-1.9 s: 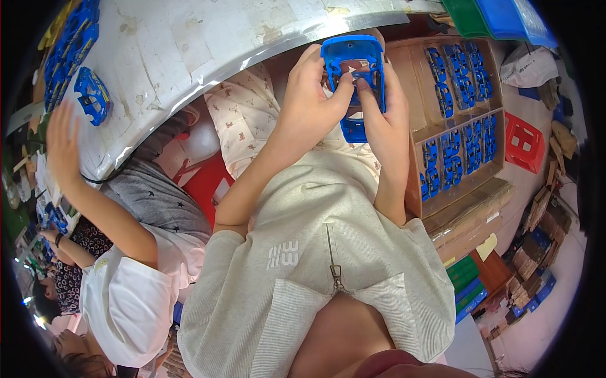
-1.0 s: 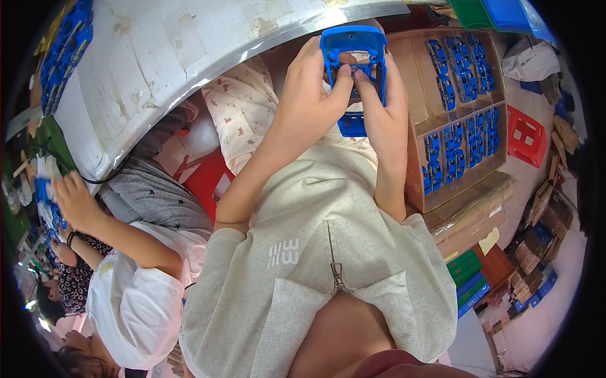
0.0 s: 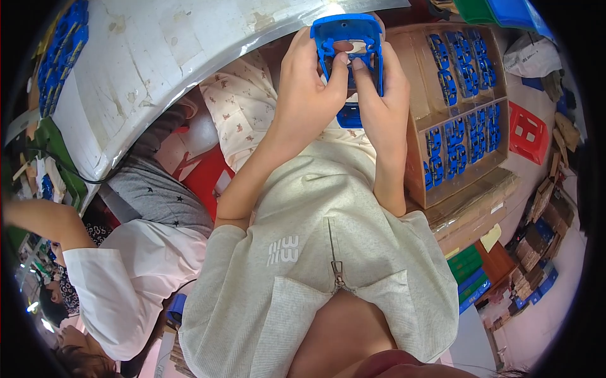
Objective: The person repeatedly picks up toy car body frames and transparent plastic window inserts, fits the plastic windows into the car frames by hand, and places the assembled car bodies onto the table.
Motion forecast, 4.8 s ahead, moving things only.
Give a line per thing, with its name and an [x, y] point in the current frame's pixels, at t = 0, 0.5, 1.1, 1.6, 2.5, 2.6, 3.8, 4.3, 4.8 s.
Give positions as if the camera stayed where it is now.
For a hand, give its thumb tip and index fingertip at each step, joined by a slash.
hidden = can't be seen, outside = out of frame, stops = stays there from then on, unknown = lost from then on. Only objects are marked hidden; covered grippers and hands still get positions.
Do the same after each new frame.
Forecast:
blue toy car body: [348, 69] [339, 67] [346, 69] [362, 82] [369, 72] [371, 72] [374, 74] stops
left hand: [342, 59]/[344, 46] [336, 52]/[328, 42] [323, 68]/[304, 40] unknown
right hand: [359, 61]/[360, 60] [350, 79]/[344, 66] [347, 89]/[344, 75] [348, 96]/[343, 90] [358, 94]/[354, 91] [360, 94]/[356, 90] [367, 93]/[364, 85] [363, 92]/[359, 86] [352, 89]/[348, 86]

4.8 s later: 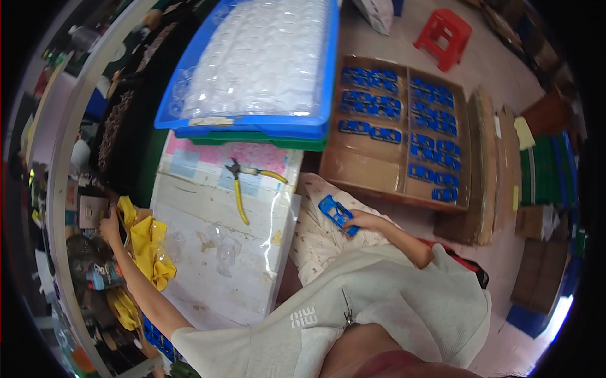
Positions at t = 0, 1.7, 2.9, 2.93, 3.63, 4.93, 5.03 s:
blue toy car body: [338, 215] [196, 340] outside outside hidden hidden hidden
blue toy car body: [445, 195] [445, 195] [342, 248] [343, 248] [338, 250] [333, 259] [333, 258]
clear plastic window insert: hidden hidden [232, 299] [232, 298] [231, 294] [341, 248] [341, 246]
left hand: [113, 205]/[105, 223] [202, 331]/[190, 344] [217, 302]/[214, 298] [218, 303]/[215, 298] [263, 281]/[244, 291] [355, 266]/[354, 266] [356, 266]/[355, 266]
right hand: [343, 227]/[340, 226] [444, 169]/[457, 166] [370, 238]/[347, 223] [368, 231]/[348, 223] [355, 216]/[342, 225] [352, 235]/[333, 224] [353, 235]/[333, 224]

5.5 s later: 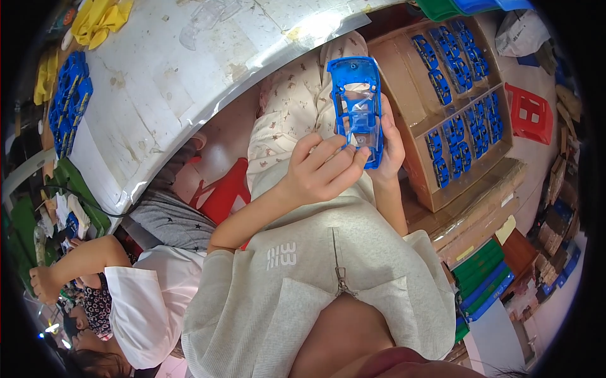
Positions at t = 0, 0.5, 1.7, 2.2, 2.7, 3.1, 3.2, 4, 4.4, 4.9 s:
blue toy car body: [357, 112] [353, 114] [347, 112] [340, 108] [339, 106] [339, 107] [344, 105] [104, 113] [97, 141] [97, 141]
blue toy car body: [435, 146] [435, 146] [435, 146] [435, 146] [435, 146] [435, 146] [435, 146] [435, 146] [435, 146] [455, 151]
clear plastic window insert: [360, 117] [357, 118] [349, 113] [342, 108] [342, 106] [341, 107] [345, 106] [104, 113] [97, 141] [97, 141]
clear plastic window insert: hidden hidden hidden hidden hidden hidden hidden hidden [200, 24] [191, 46]
left hand: [356, 155]/[361, 155] [370, 158]/[364, 131] [346, 99]/[339, 89] [337, 95]/[326, 89] [337, 96]/[327, 88] [344, 114]/[342, 103] [347, 116]/[343, 102] [121, 106]/[98, 114] [174, 56]/[150, 39] [180, 55]/[174, 54]
right hand: [387, 114]/[366, 89] [386, 116]/[363, 91] [352, 103]/[351, 103] [350, 113]/[348, 100] [347, 117]/[344, 105] [348, 117]/[345, 105] [348, 116]/[346, 104] [441, 152]/[443, 155] [436, 141]/[431, 144] [463, 154]/[451, 152]

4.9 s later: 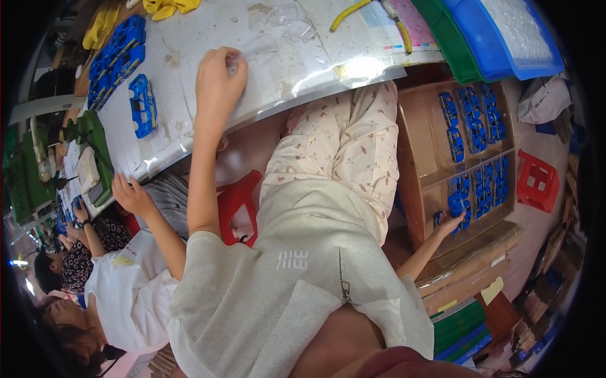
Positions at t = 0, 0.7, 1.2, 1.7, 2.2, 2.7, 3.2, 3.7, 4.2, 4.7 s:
blue toy car body: [456, 205] [416, 162] [401, 164] [399, 159] [398, 160] [397, 161] [396, 164] [379, 157] [387, 158] [377, 158]
clear plastic window insert: [252, 54] [319, 101] [368, 160] [393, 166] [386, 168] [389, 170] [386, 174] [373, 159] [380, 159] [373, 158]
left hand: [241, 59]/[235, 55] [324, 140]/[322, 129] [357, 181]/[368, 181] [374, 191]/[389, 189] [365, 195]/[378, 193] [367, 196]/[382, 193] [374, 189]/[377, 160] [370, 146]/[361, 141] [282, 126]/[285, 121] [342, 147]/[340, 124]
right hand: [464, 211]/[453, 208] [439, 176]/[419, 151] [419, 169]/[402, 139] [422, 167]/[402, 136] [415, 168]/[398, 136] [416, 170]/[397, 138] [409, 174]/[395, 144] [376, 155]/[379, 150] [386, 151]/[385, 144] [379, 149]/[377, 150]

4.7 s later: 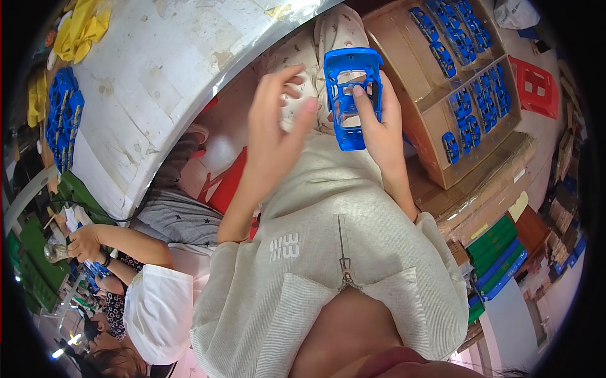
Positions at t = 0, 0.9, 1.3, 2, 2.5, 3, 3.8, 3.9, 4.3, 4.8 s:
blue toy car body: [353, 98] [334, 90] [330, 82] [92, 140] [88, 151] hidden hidden hidden hidden hidden
blue toy car body: [451, 147] [451, 147] [451, 147] [451, 147] [452, 146] [491, 141] [385, 88] [384, 87] [367, 97] [369, 104]
clear plastic window insert: [353, 98] [337, 90] [333, 84] [92, 140] [88, 151] hidden hidden hidden hidden hidden
clear plastic window insert: hidden hidden hidden hidden [164, 7] [143, 55] [278, 107] [285, 103] [358, 112] [373, 109]
left hand: [311, 97]/[299, 72] [332, 77]/[323, 71] [358, 100]/[311, 60] [99, 124]/[86, 143] [159, 18]/[145, 12] [118, 53]/[111, 50] [294, 132]/[297, 126] [299, 132]/[302, 127] [345, 147]/[348, 148] [358, 141]/[369, 138]
right hand: [357, 85]/[356, 87] [345, 102]/[343, 87] [342, 105]/[346, 86] [449, 149]/[451, 156] [458, 140]/[450, 144] [481, 127]/[472, 119] [419, 81]/[389, 76] [419, 81]/[387, 76] [394, 84]/[365, 69] [401, 91]/[362, 75]

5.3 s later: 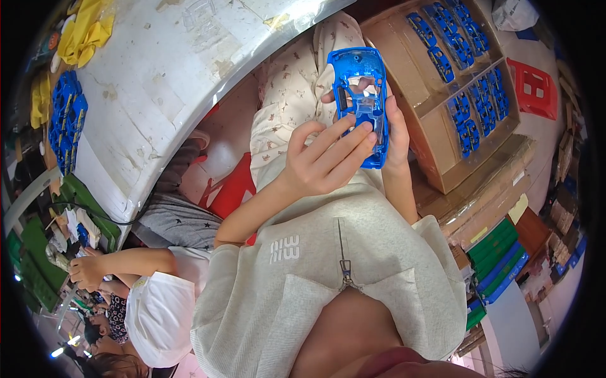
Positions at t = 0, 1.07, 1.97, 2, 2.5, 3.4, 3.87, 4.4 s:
blue toy car body: [361, 107] [347, 102] [338, 107] [338, 108] [336, 110] [304, 102] [93, 144] [81, 155]
clear plastic window insert: [365, 106] [348, 102] [339, 105] [339, 105] [337, 107] [302, 103] [93, 144] [81, 155]
left hand: [356, 144]/[368, 137] [338, 94]/[329, 84] [330, 96]/[320, 80] [329, 96]/[318, 80] [330, 97]/[320, 83] [316, 116]/[268, 71] [98, 131]/[86, 144] [223, 42]/[205, 18]
right hand: [399, 92]/[349, 73] [353, 94]/[354, 92] [345, 94]/[349, 95] [344, 94]/[348, 95] [345, 105]/[345, 95] [351, 136]/[336, 100] [445, 64]/[441, 65] [467, 68]/[456, 72]

